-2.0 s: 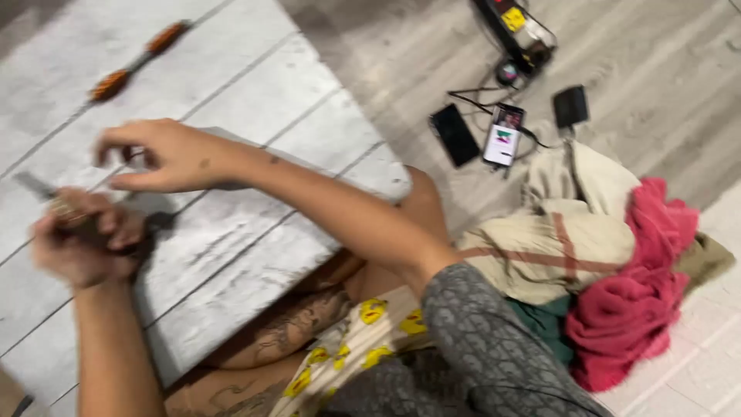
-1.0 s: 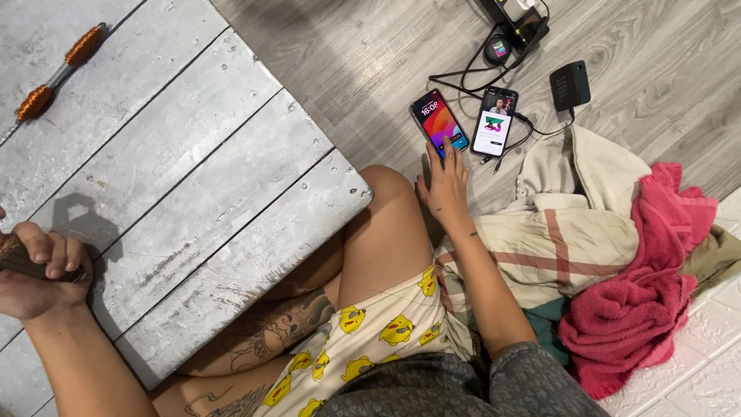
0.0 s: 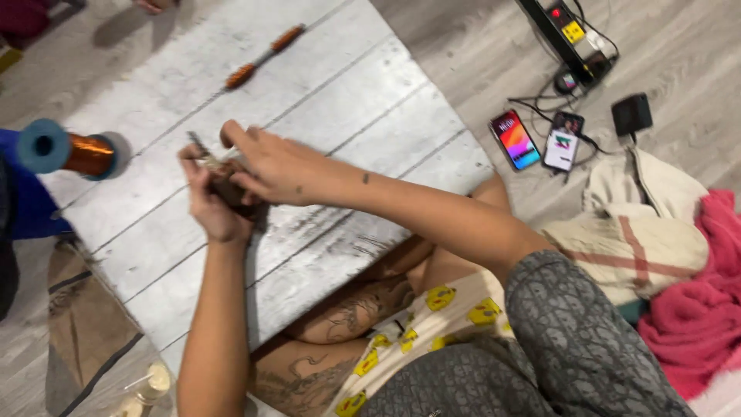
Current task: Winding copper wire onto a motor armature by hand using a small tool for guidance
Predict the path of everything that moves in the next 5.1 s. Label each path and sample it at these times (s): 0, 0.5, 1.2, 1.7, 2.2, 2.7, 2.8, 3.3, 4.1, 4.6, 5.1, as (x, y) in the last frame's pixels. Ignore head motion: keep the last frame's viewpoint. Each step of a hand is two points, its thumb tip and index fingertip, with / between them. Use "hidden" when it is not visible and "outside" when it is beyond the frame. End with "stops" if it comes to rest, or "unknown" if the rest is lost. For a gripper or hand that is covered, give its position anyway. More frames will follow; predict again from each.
motor armature with metal shaft: (227, 185) (237, 193) (273, 204) (241, 198) (269, 214) (242, 200) (230, 198) (227, 208) (235, 203) (257, 221) (250, 208)
thin copper wire strand: hidden (243, 163) (260, 168) (251, 177) (263, 178) (250, 188) (247, 187) (246, 170) (252, 196) (253, 182) hidden
left hand: (199, 166)/(194, 154) (219, 168)/(208, 158) (272, 185)/(265, 175) (228, 171)/(219, 165) (271, 194)/(261, 181) (238, 174)/(229, 166) (220, 170)/(213, 162) (218, 183)/(213, 167) (232, 183)/(222, 173) (262, 198)/(256, 188) (244, 189)/(245, 182)
right hand: (237, 179)/(228, 137) (251, 168)/(255, 165) (267, 167)/(268, 168) (256, 175)/(251, 177) (265, 170)/(267, 166) (258, 187)/(257, 188) (258, 186)/(261, 189) (248, 175)/(248, 175) (262, 190)/(257, 195) (255, 178)/(254, 177) (255, 187)/(251, 190)

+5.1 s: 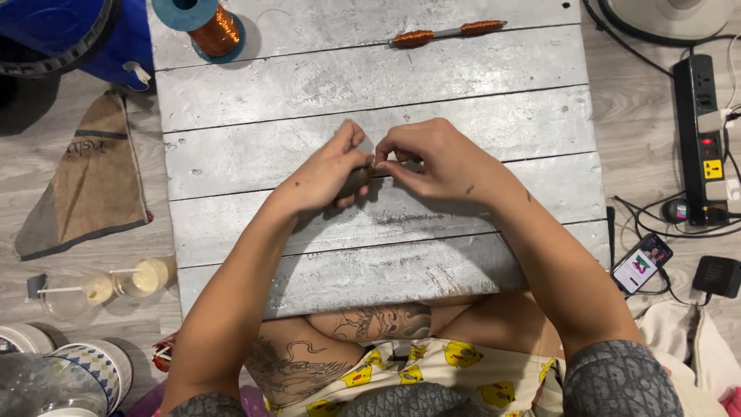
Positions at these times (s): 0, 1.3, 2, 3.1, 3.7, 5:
motor armature with metal shaft: (357, 178) (335, 158) (357, 182) (366, 190) (332, 153) (331, 140)
left hand: (364, 157)/(366, 149) (345, 126)/(339, 112) (364, 158)/(366, 153) (374, 173)/(371, 171) (370, 165)/(334, 179) (359, 153)/(337, 168)
right hand: (386, 165)/(379, 166) (383, 163)/(376, 161) (385, 161)/(375, 162) (379, 155)/(373, 154) (378, 167)/(371, 168) (377, 151)/(371, 138)

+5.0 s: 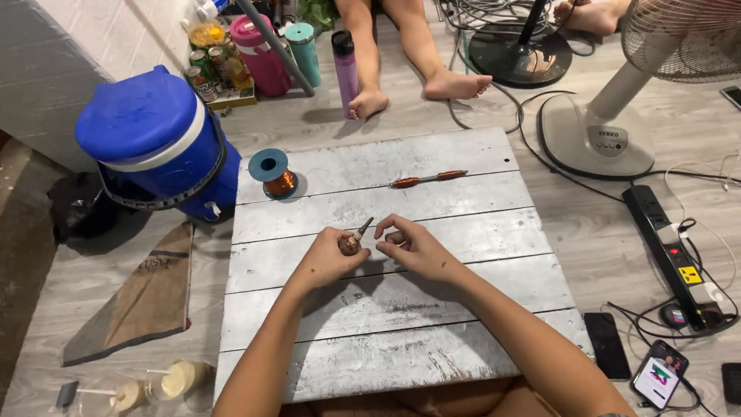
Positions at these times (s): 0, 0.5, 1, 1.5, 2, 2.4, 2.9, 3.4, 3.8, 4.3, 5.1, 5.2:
motor armature with metal shaft: (348, 244) (370, 283) (349, 250) (373, 280) (352, 244) (361, 265) (353, 249) (366, 271) (361, 260) (353, 250) (350, 245) (347, 245)
left hand: (368, 254)/(352, 264) (383, 300)/(365, 304) (368, 258)/(355, 271) (377, 292)/(361, 298) (365, 248)/(351, 264) (375, 278)/(355, 285) (361, 259)/(350, 270) (382, 283)/(357, 290) (366, 268)/(357, 277) (370, 254)/(355, 267) (359, 253)/(344, 267) (359, 249)/(342, 264)
right hand: (381, 249)/(376, 240) (383, 263)/(383, 263) (375, 254)/(373, 252) (382, 257)/(384, 257) (377, 251)/(377, 252) (380, 249)/(380, 250) (378, 255)/(375, 256) (382, 247)/(382, 247) (379, 259)/(377, 257) (380, 249)/(375, 251) stops

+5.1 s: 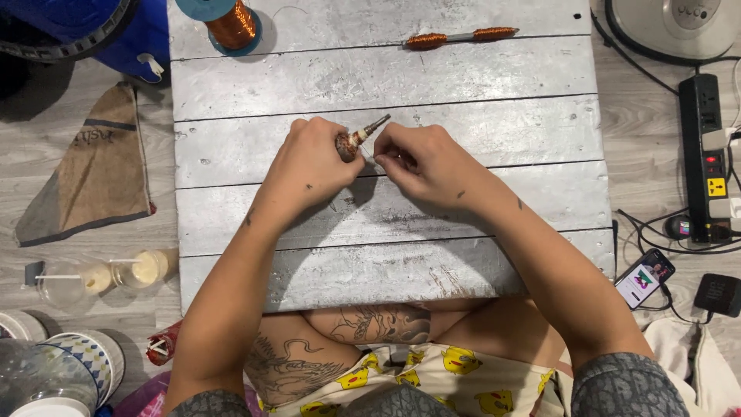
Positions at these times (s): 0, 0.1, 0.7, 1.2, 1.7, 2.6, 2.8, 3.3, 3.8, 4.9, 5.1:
motor armature with metal shaft: (346, 146) (343, 147) (366, 187) (340, 145) (369, 191) (359, 191) (355, 176) (336, 148) (352, 188) (335, 146) (342, 154)
left hand: (358, 157)/(339, 176) (360, 152)/(337, 175) (383, 203)/(348, 210) (359, 158)/(338, 172) (382, 206)/(352, 214) (372, 206)/(343, 216) (364, 190)/(342, 205) (353, 159)/(329, 177) (368, 201)/(344, 210) (356, 159)/(331, 174) (365, 171)/(337, 182)
right hand: (384, 162)/(378, 161) (385, 159)/(379, 160) (395, 147)/(392, 147) (382, 162)/(372, 164) (387, 154)/(383, 157) (382, 155)/(378, 154) (379, 161)/(371, 165) (376, 158)/(363, 158) (383, 156)/(373, 156) (374, 161)/(367, 157) (380, 154)/(373, 152)

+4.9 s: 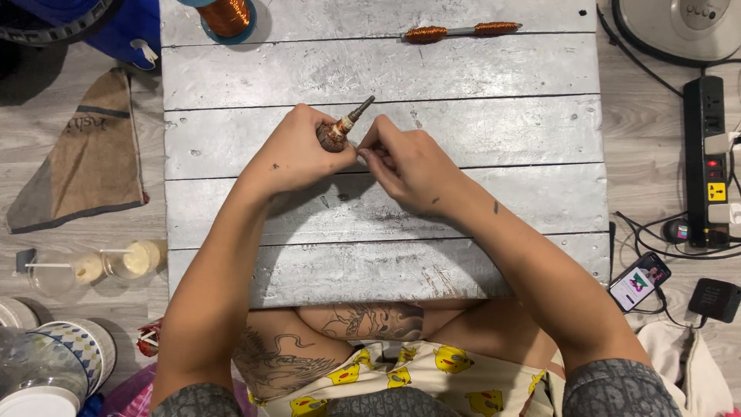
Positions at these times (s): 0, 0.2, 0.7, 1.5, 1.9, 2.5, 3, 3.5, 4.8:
motor armature with metal shaft: (331, 137) (338, 145) (355, 201) (340, 149) (335, 131) (352, 176) (343, 158) (351, 180) (351, 177)
thin copper wire strand: (357, 149) (364, 145) (364, 167) (357, 164) (363, 142) (373, 149) (358, 168) (369, 156) (371, 156)
left hand: (352, 151)/(327, 165) (362, 163)/(332, 174) (366, 219)/(342, 222) (357, 164)/(333, 176) (362, 145)/(341, 161) (374, 195)/(350, 202) (348, 178)/(339, 183) (370, 195)/(342, 205) (365, 194)/(339, 202)
right hand: (371, 153)/(363, 149) (377, 146)/(369, 144) (375, 149)/(369, 152) (369, 159)/(362, 159) (377, 146)/(371, 145) (380, 147)/(380, 147) (368, 167)/(365, 163) (378, 151)/(370, 152) (380, 155)/(375, 156)

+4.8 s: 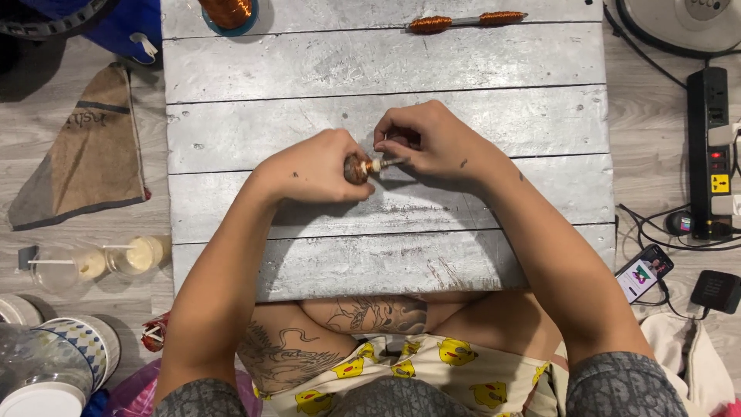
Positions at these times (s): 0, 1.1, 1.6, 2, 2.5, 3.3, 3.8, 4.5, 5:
motor armature with metal shaft: (357, 169) (349, 139) (347, 143) (374, 188) (343, 133) (338, 139) (353, 160) (365, 174) (360, 138)
thin copper wire strand: (377, 148) (369, 148) (376, 137) (382, 155) (373, 141) (369, 145) (366, 159) (378, 154) (374, 153)
left hand: (370, 186)/(344, 195) (360, 155)/(341, 170) (373, 159)/(350, 171) (388, 203)/(363, 210) (364, 149)/(344, 162) (359, 150)/(338, 166) (365, 175)/(348, 179) (383, 192)/(352, 199) (375, 151)/(355, 165)
right hand: (387, 147)/(381, 148) (380, 148)/(379, 146) (386, 140)/(385, 137) (385, 138)/(388, 140) (385, 143)/(378, 142) (379, 144)/(377, 149) (372, 151)/(369, 150) (382, 144)/(391, 138) (378, 150)/(378, 150)

